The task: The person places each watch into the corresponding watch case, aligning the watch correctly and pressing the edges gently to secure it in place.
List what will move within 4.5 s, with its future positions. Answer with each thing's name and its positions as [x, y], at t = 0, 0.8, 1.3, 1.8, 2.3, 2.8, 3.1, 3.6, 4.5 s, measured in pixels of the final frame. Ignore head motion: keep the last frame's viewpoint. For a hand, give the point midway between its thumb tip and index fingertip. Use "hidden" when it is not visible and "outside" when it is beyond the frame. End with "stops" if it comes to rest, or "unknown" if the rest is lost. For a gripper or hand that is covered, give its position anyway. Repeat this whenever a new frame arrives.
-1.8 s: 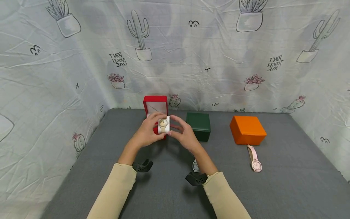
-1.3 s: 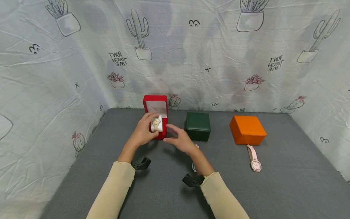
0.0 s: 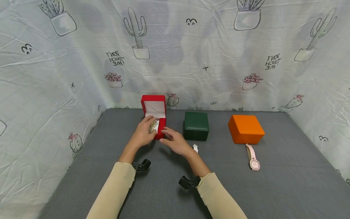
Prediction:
left hand: [154, 125] [154, 131] [154, 130] [164, 128] [193, 129] [197, 130] [196, 130] [197, 128] [198, 131]
right hand: [158, 136] [167, 126] [201, 122] [201, 127] [202, 127] [202, 124] stops

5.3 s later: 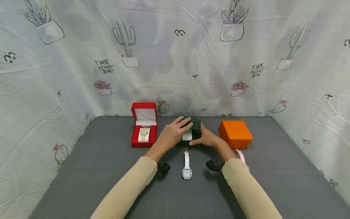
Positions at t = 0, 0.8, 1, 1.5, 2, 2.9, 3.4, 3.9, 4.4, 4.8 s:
white watch cushion: [187, 136] [187, 136] [187, 136] [187, 136] [188, 135] [186, 135] [186, 135] [183, 138] [179, 142] [178, 142]
left hand: [187, 127] [187, 128] [187, 133] [187, 136] [187, 136] [186, 137] [186, 140] [183, 143] [179, 149] [178, 148]
right hand: [190, 130] [192, 131] [191, 130] [192, 131] [191, 135] [189, 136] [185, 136] [183, 138] [190, 164] [186, 174]

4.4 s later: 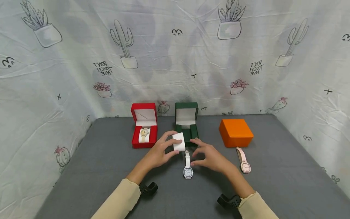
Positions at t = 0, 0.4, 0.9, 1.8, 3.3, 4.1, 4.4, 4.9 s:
white watch cushion: [179, 142] [178, 142] [180, 142] [184, 143] [188, 149] [189, 150] [190, 151] [188, 140]
white watch: [188, 172] [187, 171] [191, 156] [194, 146] [193, 147] [192, 150] [192, 149] [189, 139]
left hand: [179, 148] [178, 148] [179, 148] [184, 151] [185, 156] [186, 158] [187, 154] [185, 141]
right hand: [190, 163] [187, 173] [191, 160] [195, 145] [192, 141] [189, 144] [190, 144] [190, 136]

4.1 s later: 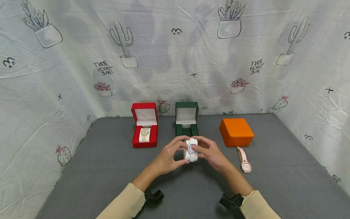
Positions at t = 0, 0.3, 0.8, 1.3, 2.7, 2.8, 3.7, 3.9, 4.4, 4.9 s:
white watch cushion: [190, 150] [191, 150] [189, 140] [188, 131] stops
white watch: [192, 149] [192, 149] [189, 138] [189, 128] [188, 129] stops
left hand: [187, 157] [188, 153] [185, 140] [184, 130] [185, 131] [184, 131] [187, 130] [188, 131] [187, 126] [188, 113]
right hand: [190, 144] [190, 143] [191, 135] [190, 130] [192, 130] [192, 130] [189, 132] stops

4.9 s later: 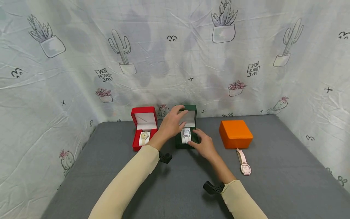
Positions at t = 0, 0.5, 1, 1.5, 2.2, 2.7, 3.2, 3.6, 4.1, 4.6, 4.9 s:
green watch case: [186, 127] [186, 127] [187, 131] [188, 133] stops
left hand: [186, 117] [184, 115] [183, 120] [184, 128] [186, 142] [186, 144] [189, 142] [200, 142] [212, 138] [224, 138] [226, 137]
right hand: [189, 136] [190, 138] [191, 137] [194, 134] [192, 136] [191, 134] [196, 134] [207, 133] [228, 135] [240, 137] [243, 137]

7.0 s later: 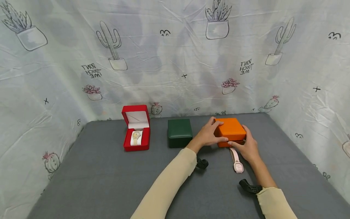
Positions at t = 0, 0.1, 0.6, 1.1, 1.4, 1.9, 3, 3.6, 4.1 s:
left hand: [225, 131] [225, 131] [225, 130] [225, 130] [225, 132] [227, 131] [232, 141] [232, 131] [231, 123]

